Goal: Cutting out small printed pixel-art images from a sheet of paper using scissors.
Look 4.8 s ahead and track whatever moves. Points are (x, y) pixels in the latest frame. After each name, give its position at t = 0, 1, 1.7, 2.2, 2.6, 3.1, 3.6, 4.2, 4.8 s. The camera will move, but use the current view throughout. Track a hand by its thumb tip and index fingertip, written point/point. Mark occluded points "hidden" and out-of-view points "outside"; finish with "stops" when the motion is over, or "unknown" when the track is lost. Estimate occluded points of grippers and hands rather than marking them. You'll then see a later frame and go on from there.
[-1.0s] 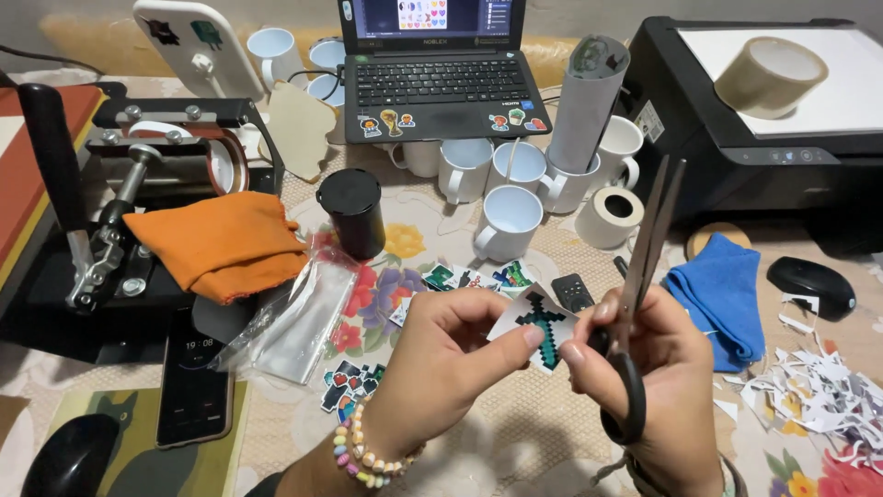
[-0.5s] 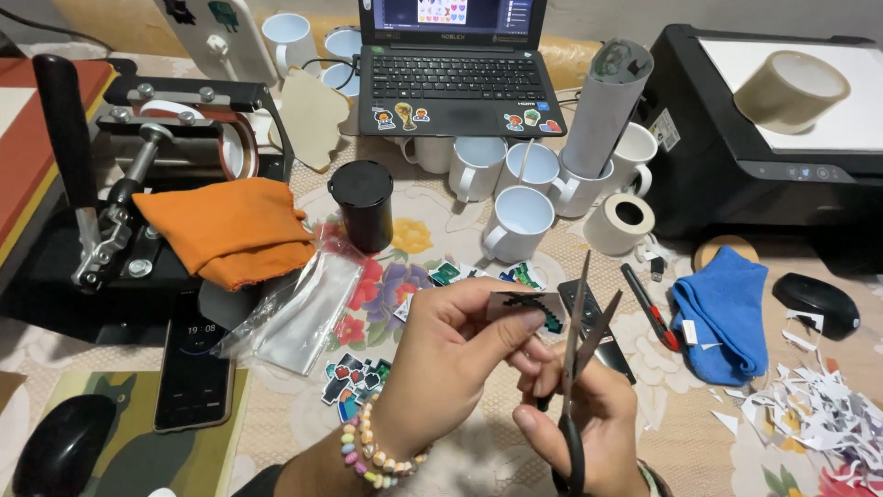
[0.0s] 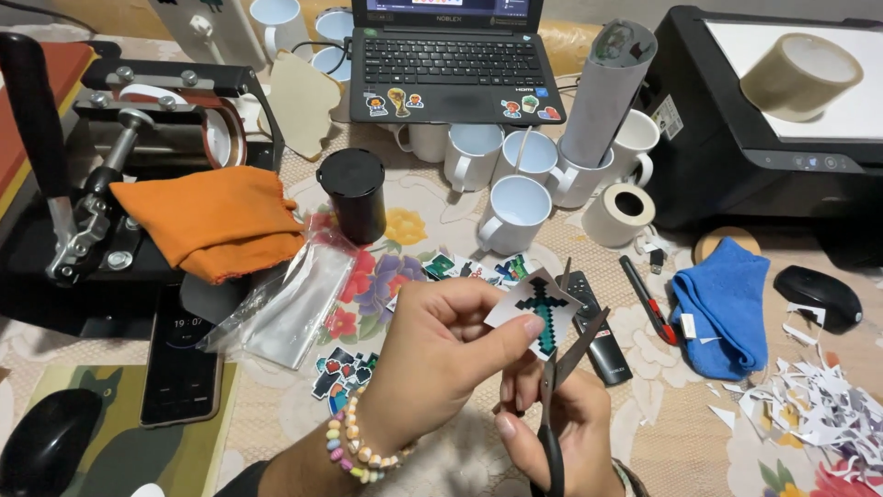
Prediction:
black-handled scissors: (549, 384) (554, 379) (545, 376) (532, 381) (531, 380) (536, 383) (540, 381) (534, 379) (541, 378)
paper piece with pixel-art sword: (539, 312) (547, 324) (537, 321) (523, 330) (523, 329) (526, 335) (531, 337) (523, 346) (525, 355)
left hand: (542, 324)/(528, 350) (549, 332)/(542, 356) (539, 331)/(530, 359) (523, 340)/(522, 344) (522, 336)/(522, 340) (527, 343)/(523, 344) (531, 346)/(528, 353) (533, 342)/(519, 333) (529, 334)/(524, 336)

